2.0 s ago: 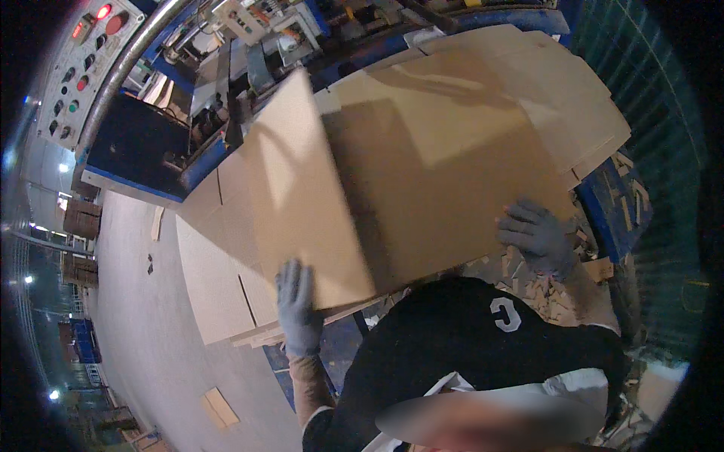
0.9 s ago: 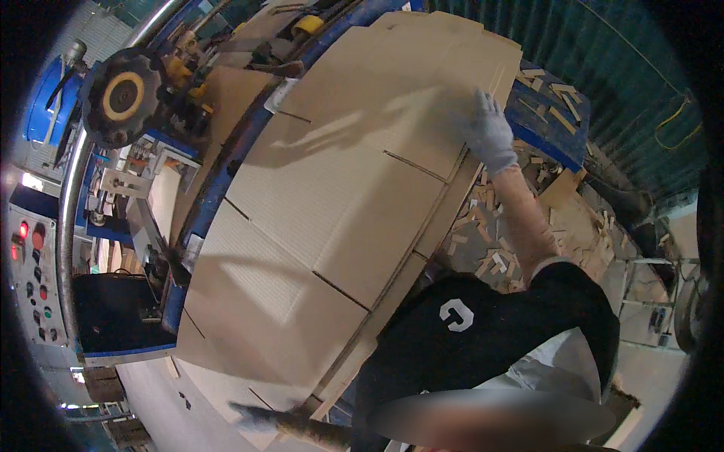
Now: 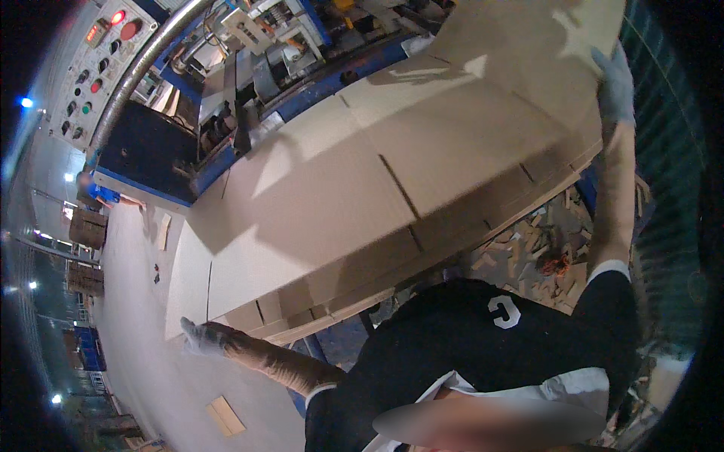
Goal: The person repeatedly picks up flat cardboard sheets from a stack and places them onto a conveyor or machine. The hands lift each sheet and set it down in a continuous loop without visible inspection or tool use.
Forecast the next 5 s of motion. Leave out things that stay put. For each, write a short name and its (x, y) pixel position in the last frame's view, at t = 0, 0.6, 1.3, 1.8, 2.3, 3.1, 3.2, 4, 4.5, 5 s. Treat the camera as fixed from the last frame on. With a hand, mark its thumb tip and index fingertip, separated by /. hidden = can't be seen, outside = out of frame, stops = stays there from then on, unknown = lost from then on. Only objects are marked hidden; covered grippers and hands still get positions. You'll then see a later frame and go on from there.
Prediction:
slotted cardboard sheet: (373, 164) (389, 169) (346, 67) hidden hidden hidden hidden hidden hidden hidden
slotted cardboard sheet: hidden (548, 101) (548, 101) (416, 149) (390, 152) (383, 167) (380, 158) (341, 90) hidden hidden
slotted cardboard sheet: hidden hidden hidden hidden hidden (546, 96) (546, 96) (546, 96) (366, 180) (366, 183)
left hand: (184, 316)/(184, 323) (328, 274)/(336, 241) (272, 167)/(249, 150) (226, 309)/(217, 316) (200, 328)/(191, 323) (311, 286)/(318, 258) (305, 280)/(312, 251) (279, 172)/(264, 150) (240, 303)/(227, 325) (209, 320)/(206, 312)
right hand: (595, 50)/(595, 35) (498, 221)/(483, 205) (423, 101)/(425, 80) (552, 142)/(574, 137) (582, 87)/(587, 76) (497, 212)/(481, 195) (490, 206)/(475, 182) (425, 102)/(421, 80) (569, 158)/(578, 143) (587, 116)/(586, 106)

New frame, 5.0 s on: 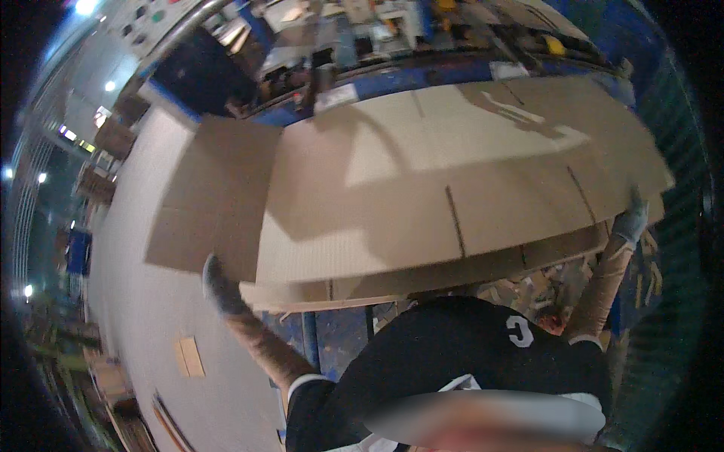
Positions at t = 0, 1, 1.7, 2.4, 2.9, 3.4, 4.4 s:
slotted cardboard sheet: (424, 181) (439, 115) (450, 31) hidden hidden hidden hidden
slotted cardboard sheet: hidden (440, 224) (480, 162) (456, 163) (449, 188) (439, 135) hidden
slotted cardboard sheet: hidden hidden hidden hidden (606, 152) (606, 152) (480, 163)
left hand: (215, 264)/(214, 255) (346, 190)/(350, 157) (258, 261)/(240, 256) (206, 253)/(205, 250) (342, 268)/(349, 240) (361, 207)/(366, 173) (241, 282)/(225, 295)
right hand: (634, 191)/(635, 181) (516, 179)/(511, 149) (627, 211)/(644, 218) (649, 175)/(653, 165) (561, 264)/(555, 250) (534, 194)/(532, 162) (646, 200)/(651, 200)

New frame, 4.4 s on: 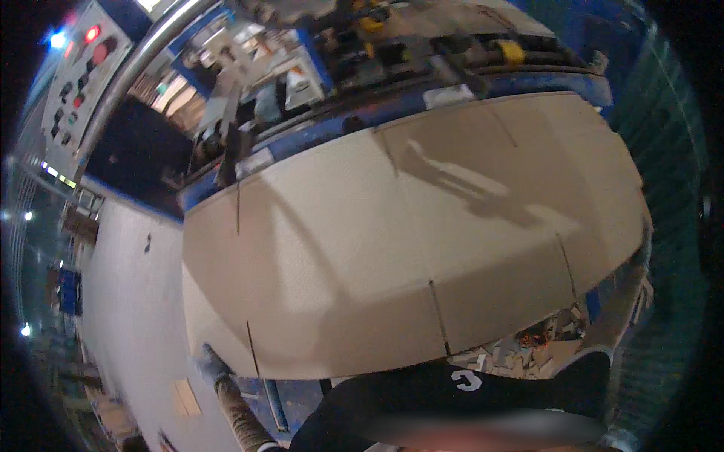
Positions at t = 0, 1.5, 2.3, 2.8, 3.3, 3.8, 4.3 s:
slotted cardboard sheet: (407, 237) (312, 342) (336, 249) (348, 243) (351, 237) (349, 233) (342, 170)
left hand: (205, 343)/(194, 353) (180, 337)/(178, 325) (300, 323)/(307, 297) (243, 240)/(240, 240) (248, 229)/(236, 239) (308, 327)/(284, 288) (276, 233)/(262, 207)
right hand: (631, 225)/(637, 222) (654, 220)/(653, 191) (423, 297)/(423, 261) (307, 215)/(312, 209) (324, 220)/(339, 203) (483, 299)/(494, 248) (460, 215)/(471, 174)

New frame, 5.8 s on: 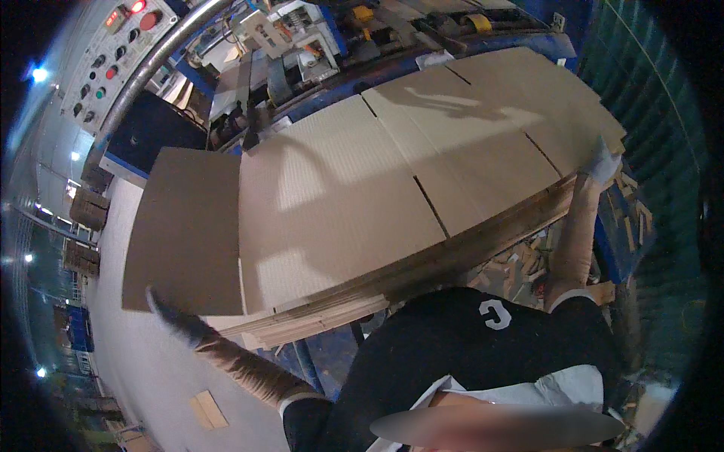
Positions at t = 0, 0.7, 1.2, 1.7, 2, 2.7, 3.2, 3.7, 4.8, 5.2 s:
slotted cardboard sheet: (379, 186) (381, 191) (368, 118) (354, 52) hidden hidden hidden hidden hidden hidden
slotted cardboard sheet: hidden (541, 113) (541, 113) (541, 113) (401, 172) (375, 177) (387, 186) (397, 184) (364, 42) hidden
slotted cardboard sheet: hidden hidden hidden hidden hidden hidden hidden (554, 114) (429, 155) (417, 164)
left hand: (156, 302)/(149, 288) (335, 289)/(341, 262) (319, 187)/(313, 158) (225, 285)/(218, 295) (219, 302)/(216, 320) (212, 295)/(206, 308) (197, 295)/(195, 285) (331, 284)/(341, 253) (219, 284)/(209, 295) (190, 313)/(178, 316)
right hand: (598, 136)/(603, 132) (494, 244)/(479, 231) (453, 150)/(451, 115) (557, 142)/(575, 138) (572, 163)/(580, 154) (585, 141)/(585, 127) (623, 130)/(621, 119) (508, 245)/(492, 228) (571, 145)/(582, 148) (589, 140)/(598, 133)

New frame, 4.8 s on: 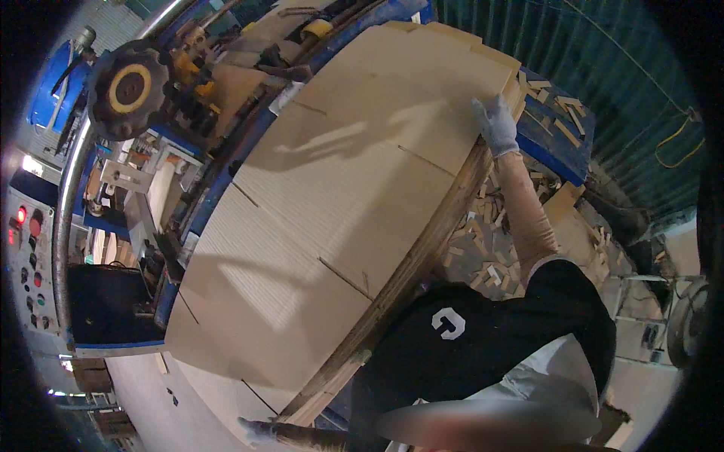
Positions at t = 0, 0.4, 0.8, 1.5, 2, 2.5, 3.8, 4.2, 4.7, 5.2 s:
slotted cardboard sheet: (317, 215) (305, 240) (301, 295) (287, 245) (257, 211) (213, 151) hidden hidden hidden hidden
slotted cardboard sheet: hidden hidden hidden (414, 89) (414, 89) (414, 89) (305, 250) (270, 208) (238, 174) (206, 118)
slotted cardboard sheet: hidden hidden hidden hidden hidden hidden (421, 89) (421, 89) (421, 89) (315, 224)
left hand: (229, 402)/(228, 413) (221, 440)/(216, 445) (248, 430)/(235, 425) (310, 362)/(300, 339) (244, 324)/(231, 306) (227, 384)/(218, 400) (301, 366)/(287, 340) (261, 320)/(236, 298) (211, 287)/(179, 286) (239, 416)/(246, 433)
right hand: (462, 99)/(475, 94) (478, 83)/(484, 70) (490, 160)/(481, 136) (414, 218)/(389, 191) (362, 190)/(339, 154) (442, 106)/(462, 82) (433, 248)/(410, 238) (367, 204)/(340, 176) (315, 140)/(303, 123) (474, 94)/(487, 82)

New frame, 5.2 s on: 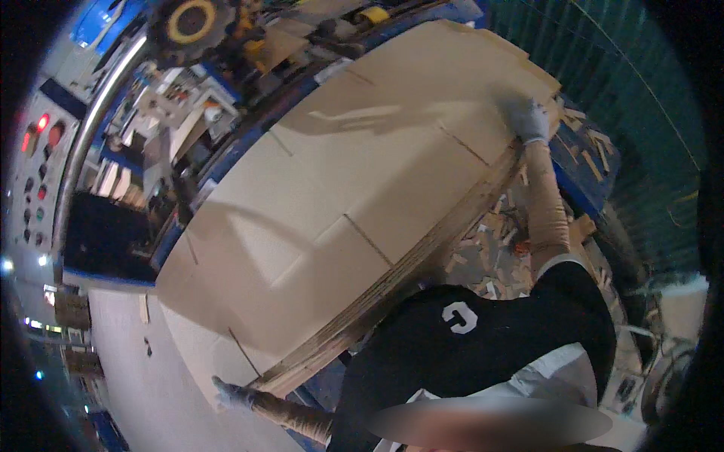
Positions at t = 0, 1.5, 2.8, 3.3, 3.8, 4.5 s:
slotted cardboard sheet: (339, 192) (329, 222) hidden hidden hidden hidden
slotted cardboard sheet: hidden (487, 96) (309, 233) (307, 225) (231, 162) (330, 258)
left hand: (213, 375)/(216, 394) (306, 340)/(304, 314) (361, 317)/(340, 289) (364, 313)/(331, 291) (235, 355)/(211, 334) (200, 378)/(191, 366)
right hand: (511, 107)/(525, 100) (453, 246)/(431, 233) (315, 115)/(314, 102) (279, 45)/(294, 32) (428, 197)/(468, 124) (587, 164)/(586, 144)

